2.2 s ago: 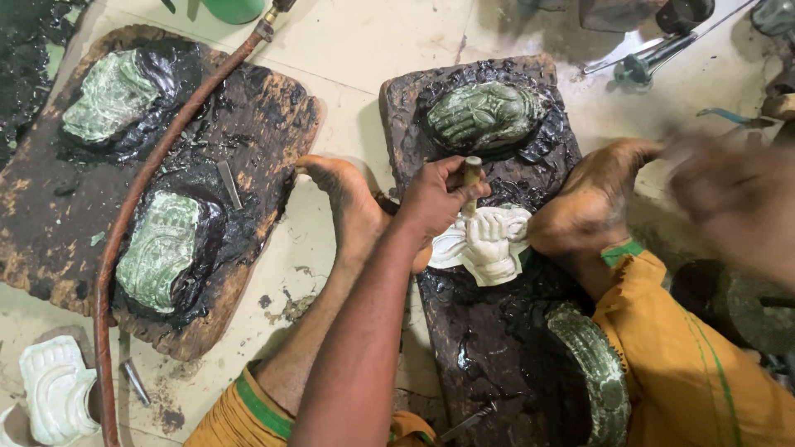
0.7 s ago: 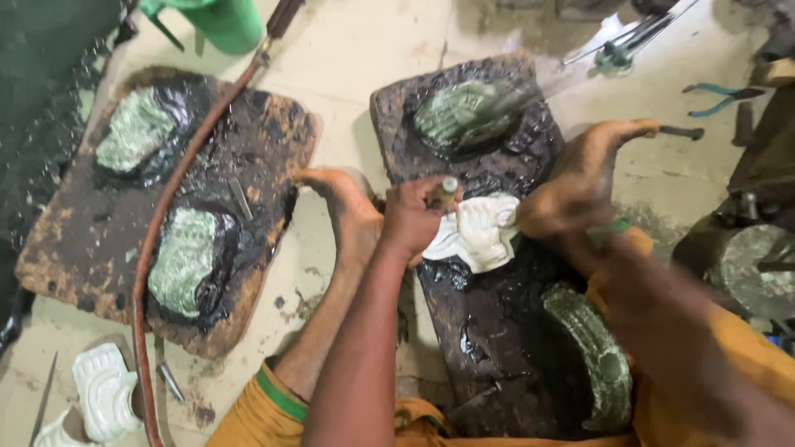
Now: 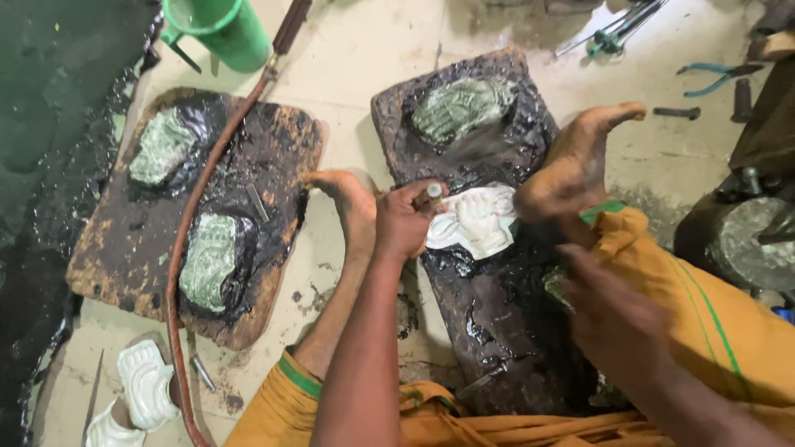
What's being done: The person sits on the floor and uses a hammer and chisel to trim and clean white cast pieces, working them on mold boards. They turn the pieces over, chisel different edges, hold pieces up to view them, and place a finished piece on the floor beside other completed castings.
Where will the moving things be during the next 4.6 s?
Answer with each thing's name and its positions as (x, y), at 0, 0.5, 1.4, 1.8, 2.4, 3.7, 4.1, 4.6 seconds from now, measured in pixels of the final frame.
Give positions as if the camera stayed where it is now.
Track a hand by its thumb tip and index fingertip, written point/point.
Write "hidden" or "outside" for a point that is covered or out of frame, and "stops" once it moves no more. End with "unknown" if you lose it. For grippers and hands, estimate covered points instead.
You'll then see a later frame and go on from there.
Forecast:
white embossed fist-shaped piece: (478, 220) (478, 220) (478, 220) (478, 220) (478, 220) (478, 220) (478, 220) (470, 189)
small dark-handled hammer: (522, 211) (520, 193) (496, 222) (514, 193) (518, 196) (551, 372) (530, 397) (530, 397)
short yellowish chisel punch: (430, 195) (423, 191) (435, 191) (433, 191) (435, 190) (405, 265) (402, 359) hidden
left hand: (440, 201)/(443, 187) (441, 201)/(437, 181) (447, 197)/(447, 184) (453, 200)/(442, 185) (455, 201)/(441, 184) (412, 254)/(386, 237) (415, 362)/(402, 340) (424, 349)/(411, 335)
right hand: (577, 283)/(582, 249) (576, 274)/(577, 240) (572, 272)/(576, 241) (591, 283)/(580, 251) (580, 273)/(579, 243) (586, 411)/(597, 376) (513, 275)/(503, 202) (514, 224)/(492, 137)

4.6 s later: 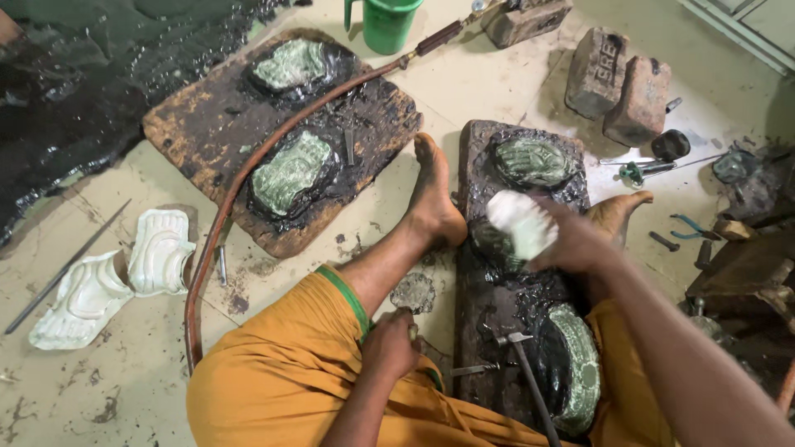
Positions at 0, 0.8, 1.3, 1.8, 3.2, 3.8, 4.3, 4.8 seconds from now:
white embossed fist-shaped piece: (522, 223) (508, 242) (507, 243) (519, 286) (508, 428) (494, 418) (497, 431) (503, 444)
left hand: (419, 340)/(411, 323) (423, 343)/(413, 325) (427, 341)/(416, 328) (468, 336)/(466, 307) (455, 413)/(466, 381) (444, 405)/(452, 371) (442, 404)/(450, 374) (452, 417)/(460, 391)
right hand: (538, 267)/(546, 197) (528, 284)/(521, 217) (518, 278)/(523, 212) (502, 330)/(574, 262) outside/(537, 400) (538, 432)/(524, 392) (545, 434)/(528, 394) outside/(533, 405)

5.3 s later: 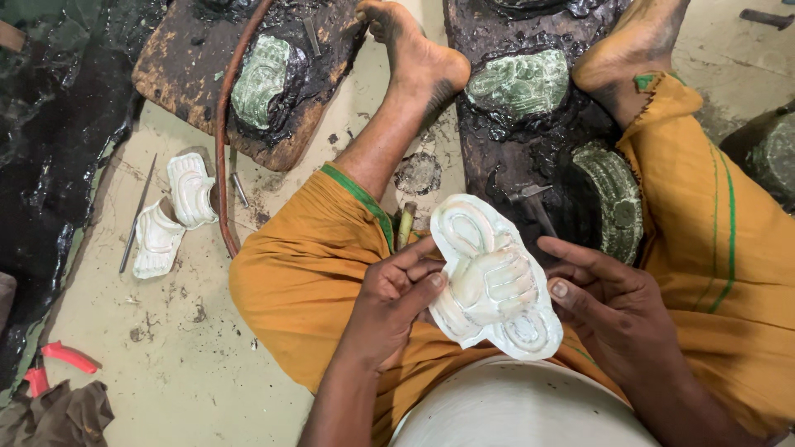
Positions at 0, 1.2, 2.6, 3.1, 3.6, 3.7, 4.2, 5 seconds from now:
right hand: (561, 287)/(546, 246) (542, 285)/(529, 247) (547, 290)/(535, 253) (552, 286)/(537, 254) (552, 282)/(540, 251) (556, 280)/(540, 250) (558, 277)/(543, 250) (568, 279)/(550, 253)

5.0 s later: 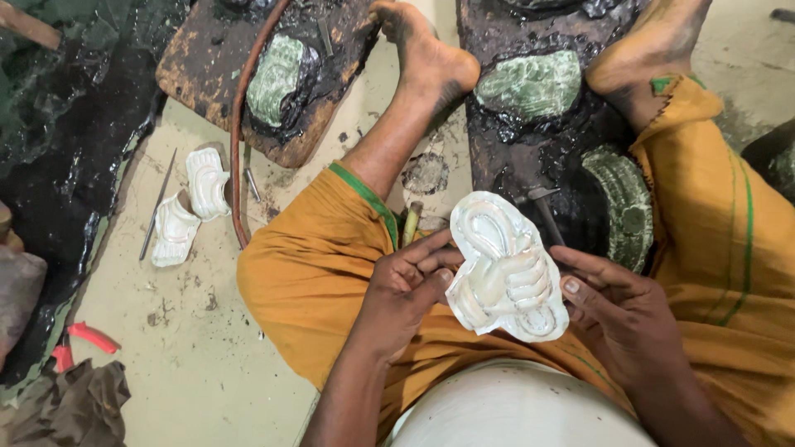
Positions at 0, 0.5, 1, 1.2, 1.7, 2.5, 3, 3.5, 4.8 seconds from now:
white embossed fist-shaped piece: (504, 269) (505, 270) (505, 272) (504, 270) (508, 274) (510, 284) (511, 285) (508, 279) (520, 288)
left hand: (450, 274)/(457, 232) (450, 270)/(456, 230) (453, 276)/(459, 233) (454, 278)/(461, 234) (461, 288)/(476, 242) (456, 275)/(465, 234) (461, 279)/(467, 236) (459, 275)/(459, 231) (474, 280)/(479, 247)

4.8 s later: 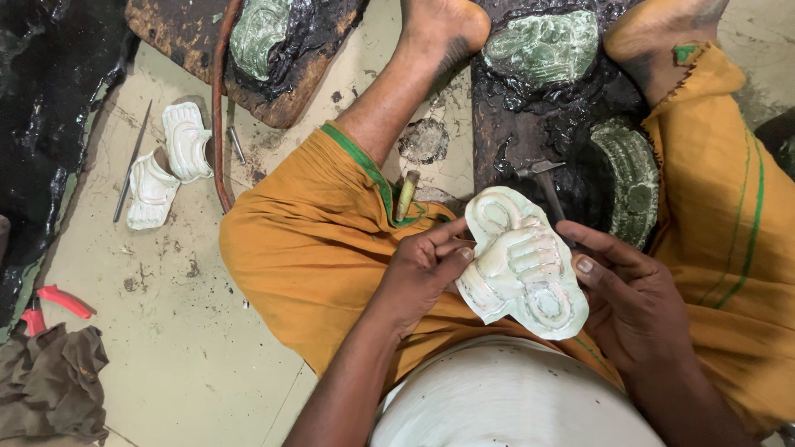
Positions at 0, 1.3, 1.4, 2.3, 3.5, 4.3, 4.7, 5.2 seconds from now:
white embossed fist-shaped piece: (519, 263) (513, 254) (512, 250) (504, 242) (315, 149) (196, 261) (189, 253) (180, 239)
left hand: (472, 253)/(478, 220) (466, 252)/(463, 206) (466, 253)/(462, 204) (469, 252)/(470, 214) (295, 191)/(303, 188) (163, 264)/(159, 255) (152, 269)/(147, 254) (135, 253)/(141, 242)
right hand: (583, 264)/(565, 233) (577, 263)/(558, 234) (577, 262)/(558, 234) (554, 266)/(539, 239) (544, 201)/(555, 169) (526, 188)/(533, 161) (527, 198)/(535, 174) (521, 212)/(528, 189)

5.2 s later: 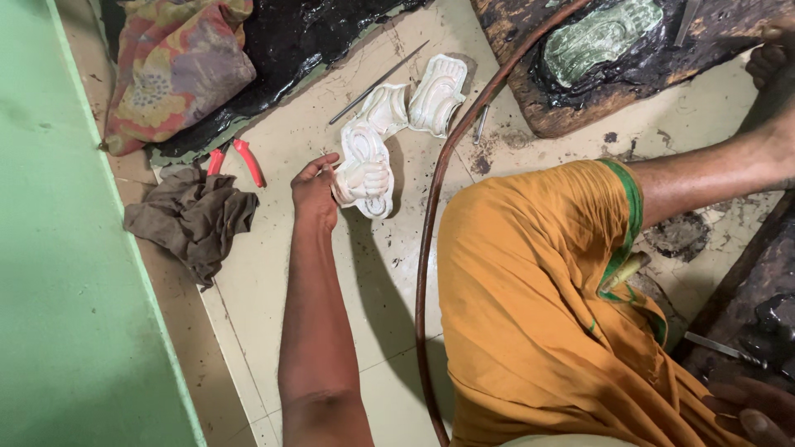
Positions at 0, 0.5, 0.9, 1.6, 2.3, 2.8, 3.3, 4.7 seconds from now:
white embossed fist-shaped piece: (365, 171) (367, 168) (365, 163) (625, 221) (664, 300) (663, 304) stops
left hand: (327, 162)/(336, 156) (328, 162)/(338, 154) (324, 160)/(334, 152) (548, 216)/(560, 186) (620, 280)/(637, 272) (614, 291)/(627, 277) (607, 295)/(622, 278) (613, 291)/(625, 276)
right hand: (709, 357)/(730, 339) (710, 364)/(732, 347) (701, 371)/(720, 356) (744, 373)/(730, 333) (705, 355)/(684, 337) (713, 357)/(690, 336) (715, 366)/(693, 337) (705, 375)/(695, 348)

